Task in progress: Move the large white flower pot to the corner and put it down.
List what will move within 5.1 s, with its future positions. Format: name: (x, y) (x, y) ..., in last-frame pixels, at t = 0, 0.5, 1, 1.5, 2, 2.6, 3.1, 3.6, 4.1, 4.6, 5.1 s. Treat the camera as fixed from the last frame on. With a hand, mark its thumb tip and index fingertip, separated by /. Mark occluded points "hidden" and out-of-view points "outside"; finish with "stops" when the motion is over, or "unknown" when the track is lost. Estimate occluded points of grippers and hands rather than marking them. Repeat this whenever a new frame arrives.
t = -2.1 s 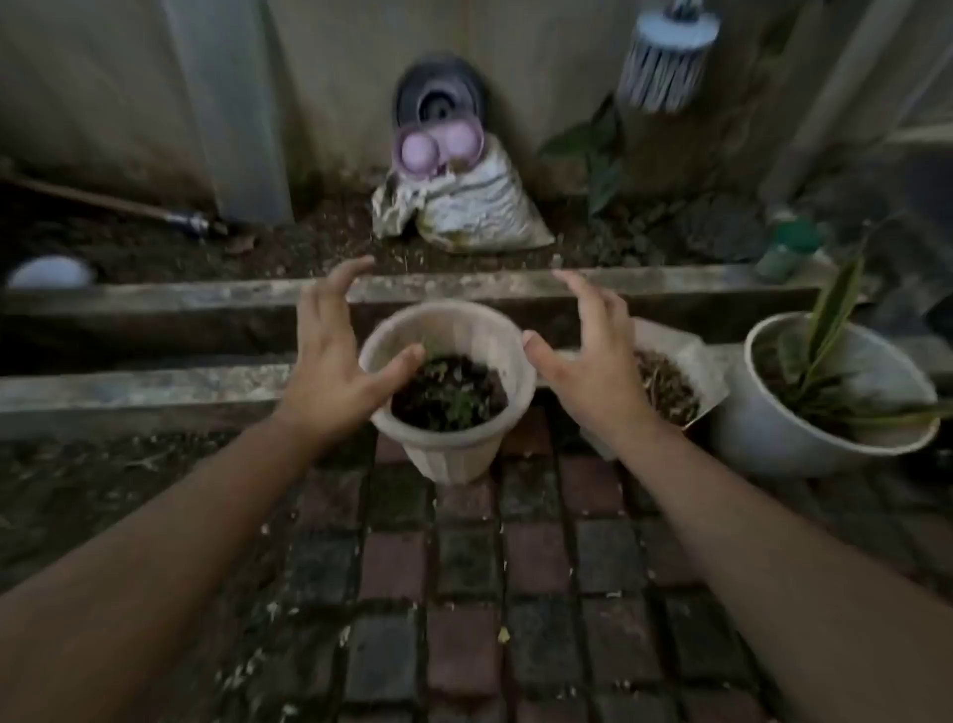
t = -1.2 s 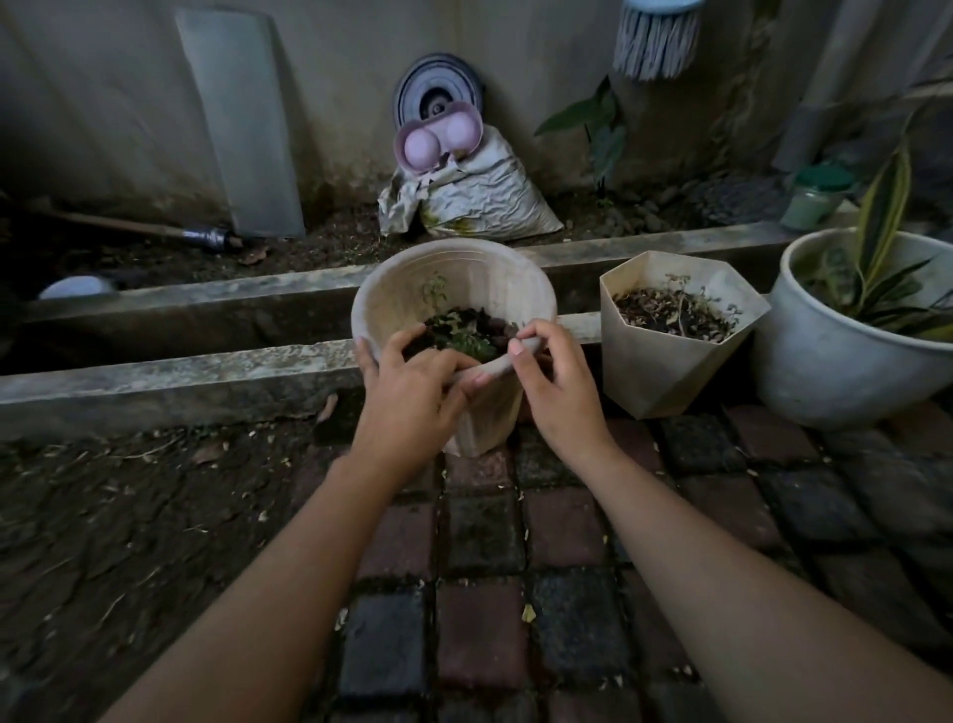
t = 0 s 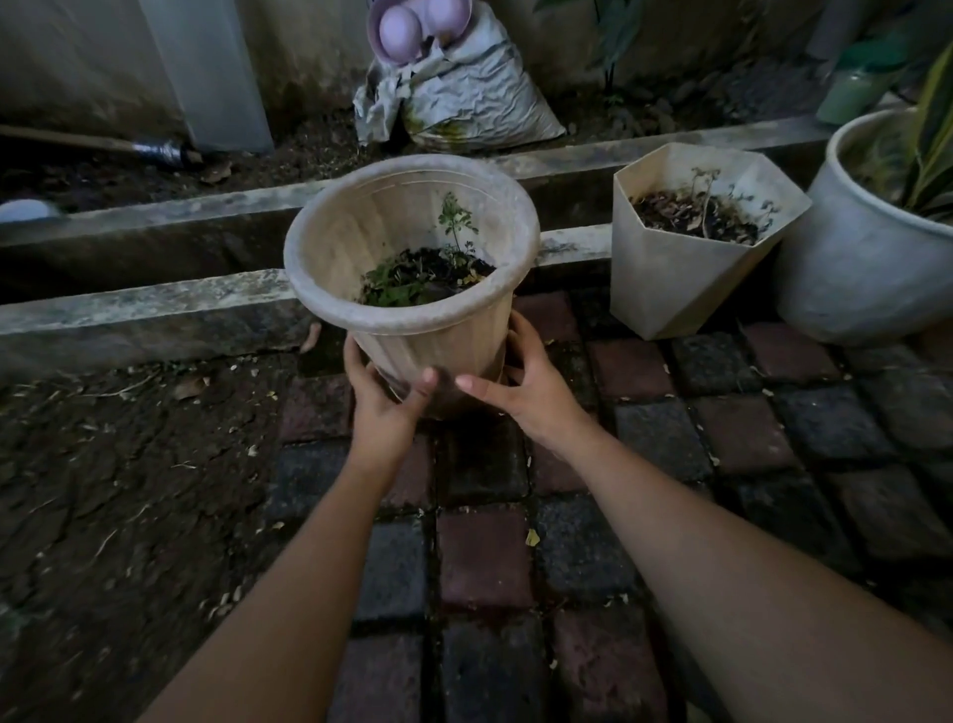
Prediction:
large white ribbed flower pot: (418, 280) (419, 278) (441, 229) hidden hidden hidden hidden hidden hidden hidden hidden
left hand: (440, 370)/(360, 327) (468, 394)/(376, 337) (483, 354)/(403, 289) unknown
right hand: (451, 378)/(502, 311) (457, 381)/(497, 325) (463, 337)/(525, 276) unknown

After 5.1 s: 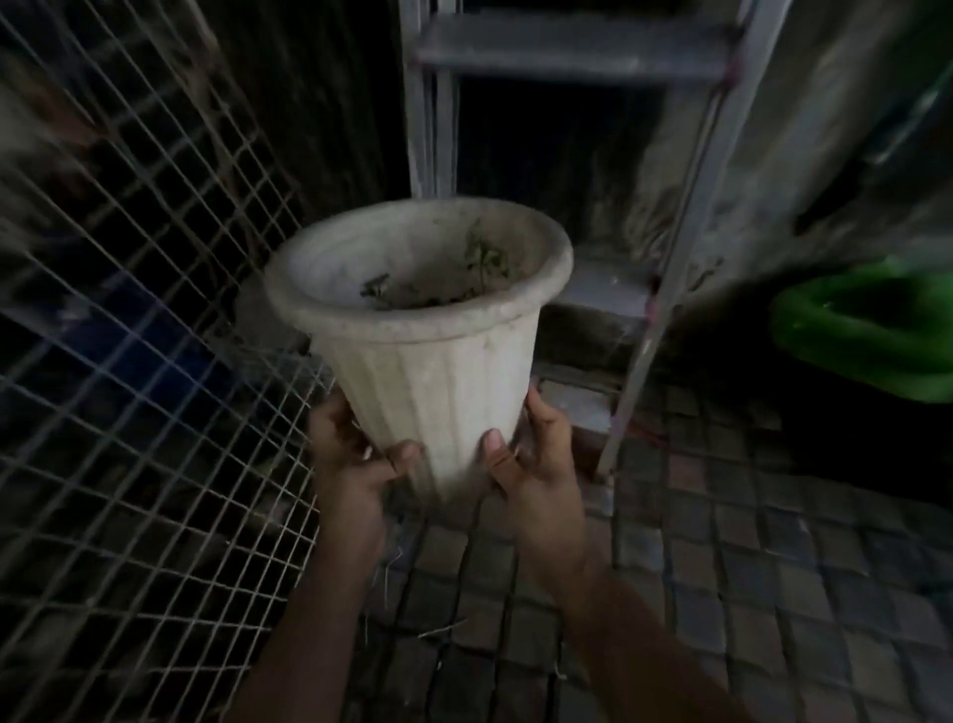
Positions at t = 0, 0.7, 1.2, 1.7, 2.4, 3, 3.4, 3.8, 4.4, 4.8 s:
large white ribbed flower pot: (427, 343) (428, 473) (424, 458) (405, 458) (410, 479) (401, 475) (393, 474) (389, 470) (387, 464) (382, 460)
left hand: (418, 450)/(365, 389) (424, 519)/(398, 491) (430, 514)/(387, 474) (426, 509)/(378, 471) (401, 488)/(376, 464) (377, 462)/(370, 466) (344, 472)/(340, 470) (364, 464)/(359, 461) (346, 460)/(352, 456) (359, 449)/(336, 418)
right hand: (490, 427)/(524, 385) (452, 511)/(471, 490) (435, 504)/(460, 479) (427, 502)/(445, 472) (432, 479)/(442, 443) (415, 468)/(404, 452) (383, 493)/(375, 475) (397, 480)/(406, 463) (395, 471)/(389, 459) (385, 463)/(372, 453)

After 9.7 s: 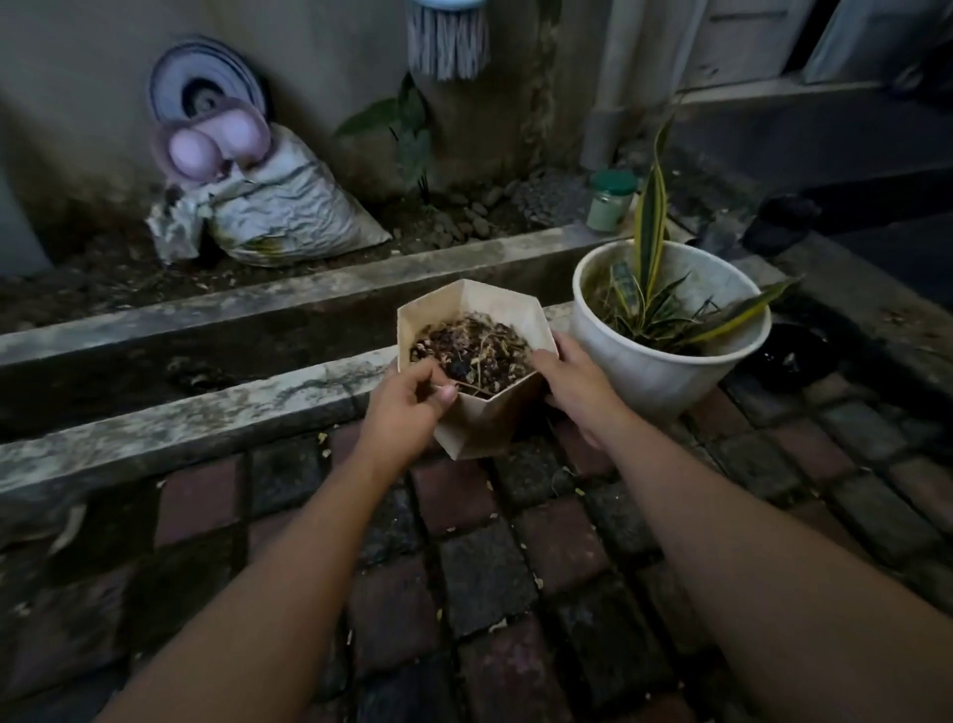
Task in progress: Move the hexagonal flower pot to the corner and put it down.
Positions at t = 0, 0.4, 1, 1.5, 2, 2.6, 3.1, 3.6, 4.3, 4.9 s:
beige hexagonal flower pot: (474, 365) (466, 381) (479, 391) (473, 389) (470, 385) (460, 350) hidden hidden hidden hidden
left hand: (446, 391)/(445, 399) (399, 401)/(406, 398) (396, 357)/(409, 329) (505, 480)/(422, 404) (491, 486)/(426, 409) (491, 426)/(407, 345) unknown
right hand: (529, 351)/(528, 332) (507, 390)/(526, 368) (480, 428)/(533, 422) (500, 466)/(545, 399) (486, 477)/(525, 395) (481, 415)/(528, 344) unknown

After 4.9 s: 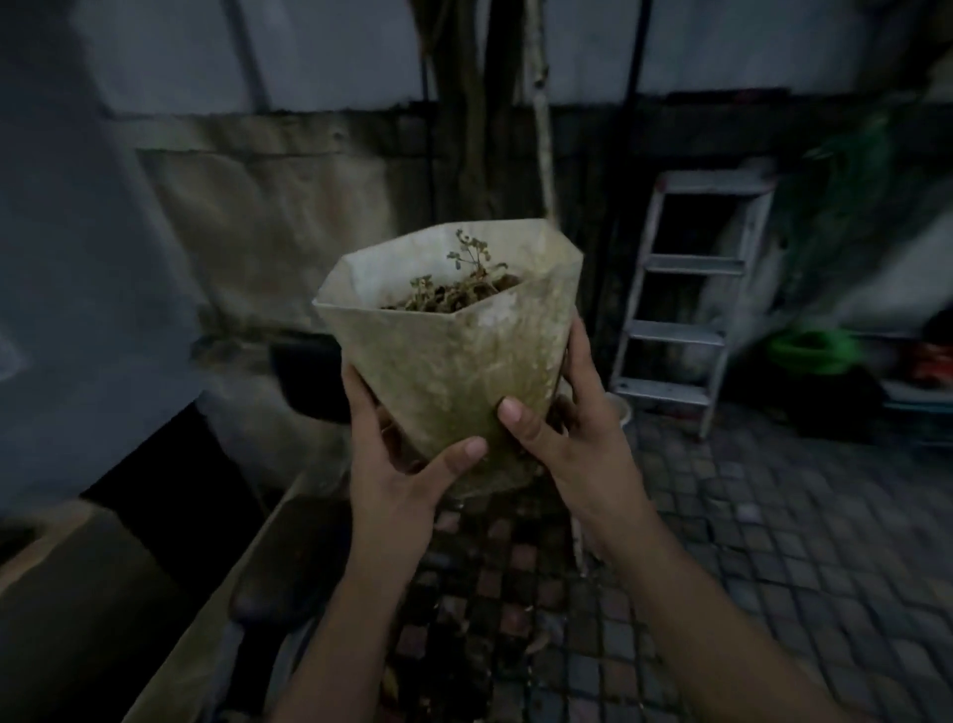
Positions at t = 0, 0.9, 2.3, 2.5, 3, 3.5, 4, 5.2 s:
beige hexagonal flower pot: (456, 350) (739, 277) (640, 447) (633, 454) (623, 459) (614, 461) (617, 462) (607, 457)
left hand: (486, 435)/(352, 339) (746, 313)/(689, 248) (652, 463)/(624, 445) (642, 471)/(616, 452) (626, 478)/(602, 456) (609, 487)/(596, 466) (598, 465)/(588, 452) (579, 461)/(586, 449)
right hand: (501, 397)/(572, 296) (766, 301)/(824, 264) (657, 458)/(661, 445) (646, 469)/(651, 456) (630, 473)/(635, 460) (628, 469)/(628, 466) (625, 461)/(624, 450) (616, 457)/(615, 443)

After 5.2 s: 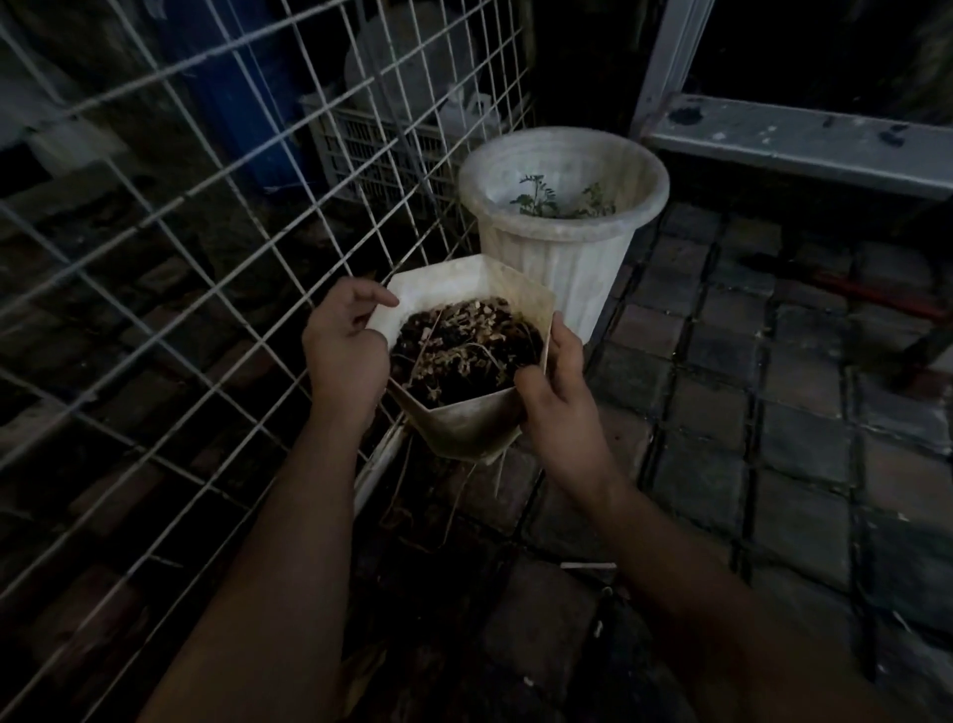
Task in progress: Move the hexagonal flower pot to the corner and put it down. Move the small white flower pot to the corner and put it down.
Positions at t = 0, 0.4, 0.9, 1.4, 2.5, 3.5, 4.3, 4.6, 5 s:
left hand: (376, 345)/(396, 303) (375, 346)/(397, 291) (358, 342)/(396, 311) (368, 324)/(407, 320) (418, 393)/(439, 346) unknown
right hand: (522, 364)/(552, 311) (527, 348)/(552, 300) (520, 355)/(545, 315) (515, 374)/(549, 337) (504, 390)/(517, 415) unknown

